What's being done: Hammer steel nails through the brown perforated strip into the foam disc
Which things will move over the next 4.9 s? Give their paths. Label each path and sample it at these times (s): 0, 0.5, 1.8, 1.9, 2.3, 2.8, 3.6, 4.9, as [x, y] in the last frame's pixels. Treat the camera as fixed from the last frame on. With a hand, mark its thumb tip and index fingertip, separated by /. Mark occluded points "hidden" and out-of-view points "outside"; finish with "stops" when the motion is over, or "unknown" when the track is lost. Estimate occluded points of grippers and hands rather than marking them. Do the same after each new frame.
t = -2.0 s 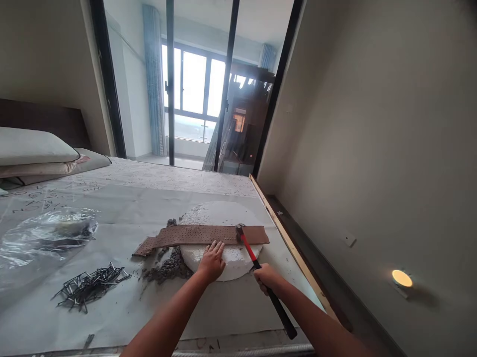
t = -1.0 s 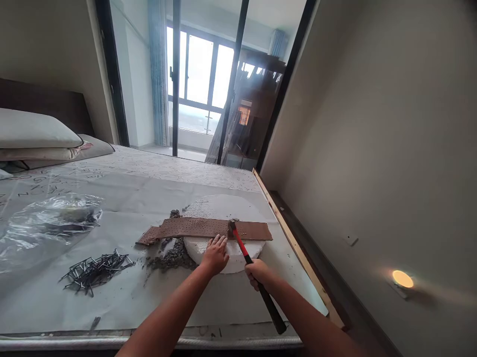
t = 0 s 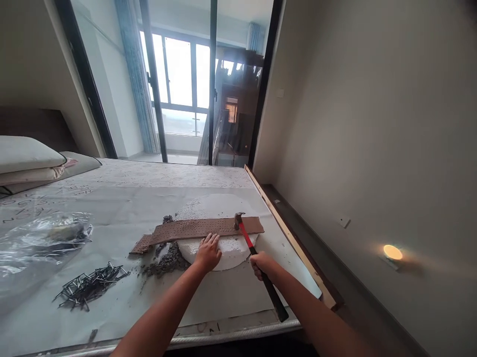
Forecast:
red and black claw hammer: [257, 260] [234, 295] [231, 298] stops
left hand: [219, 249]/[220, 236] [195, 240]/[198, 239] [220, 242]/[217, 231] [220, 242]/[217, 231] [220, 243]/[218, 231] [220, 241]/[227, 238] [221, 246]/[222, 236] [219, 238]/[221, 238]
right hand: [249, 263]/[254, 261] [248, 304]/[243, 298] [243, 231]/[239, 234] [243, 231]/[240, 234] [240, 229]/[241, 231] [221, 242]/[222, 244] [240, 233]/[240, 236] [237, 232]/[237, 236]

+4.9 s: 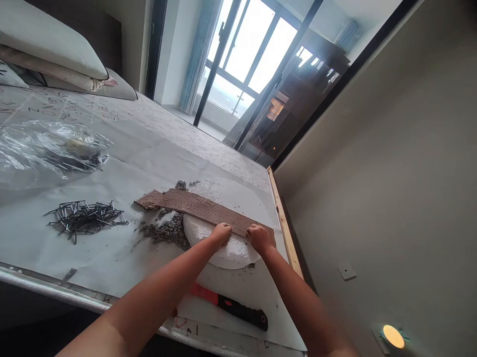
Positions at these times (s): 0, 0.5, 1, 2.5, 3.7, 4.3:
right hand: [251, 233]/[249, 237] [249, 231]/[249, 235] [241, 225]/[238, 225] [249, 231]/[246, 233] [246, 229]/[244, 232] unknown

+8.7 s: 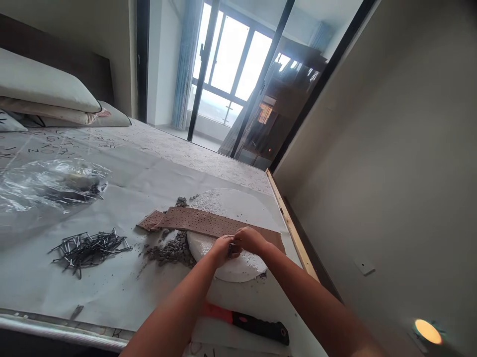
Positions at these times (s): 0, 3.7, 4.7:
small bunch of steel nails: [233, 248] [165, 273] hidden
left hand: [238, 239]/[238, 239] [164, 283]/[167, 285] [162, 293]/[163, 300]
right hand: [236, 240]/[237, 244] outside outside

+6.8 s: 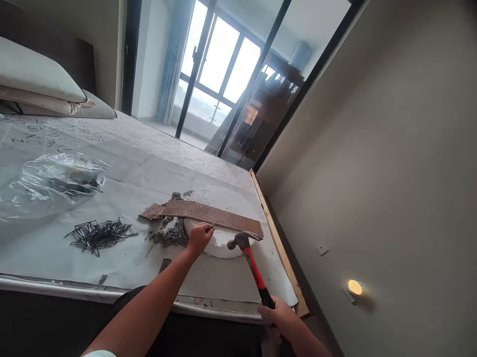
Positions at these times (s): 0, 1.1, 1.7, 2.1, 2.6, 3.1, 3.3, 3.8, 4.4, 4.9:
red and black claw hammer: [262, 291] [283, 260] [276, 249] [275, 244] [271, 238] [268, 234] [264, 241] [267, 234] [258, 245] [252, 249]
steel nail: [212, 226] [228, 218] [230, 216] [229, 220] [229, 219] [229, 220] [228, 223] [229, 222] [226, 217] hidden
left hand: [215, 226]/[217, 228] [230, 220]/[230, 220] [232, 217]/[233, 218] [232, 219]/[232, 220] [231, 219]/[232, 221] [231, 221]/[231, 223] [230, 222]/[231, 224] [229, 223]/[230, 225] [226, 216]/[227, 218] [197, 225]/[198, 224]
right hand: [255, 304]/[264, 310] [274, 261]/[282, 266] [269, 253]/[276, 256] [266, 246]/[273, 248] [262, 240]/[270, 242] [258, 237]/[264, 239] [256, 241]/[263, 242] [257, 239]/[264, 241] [252, 246]/[259, 247] [245, 245]/[247, 254]

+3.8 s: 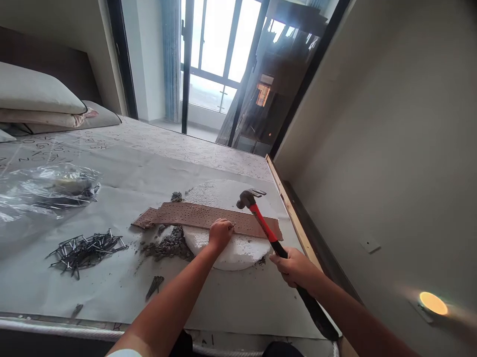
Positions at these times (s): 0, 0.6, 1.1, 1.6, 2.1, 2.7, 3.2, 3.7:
red and black claw hammer: [280, 252] [268, 266] [254, 281] [260, 292] [269, 287] [273, 280] [278, 274] [271, 273]
steel nail: hidden hidden hidden hidden [158, 282] [223, 233] [240, 215] [239, 220]
left hand: [233, 229]/[234, 231] [225, 222]/[228, 223] [184, 241]/[187, 238] [158, 287]/[154, 292] [156, 284]/[152, 289] [228, 237]/[221, 229] [246, 220]/[242, 215] [243, 221]/[239, 224]
right hand: [265, 260]/[276, 262] [259, 267]/[270, 268] [240, 278]/[248, 287] [244, 288]/[252, 293] [254, 280]/[261, 287] [261, 276]/[265, 282] [264, 267]/[268, 274] [258, 270]/[264, 277]

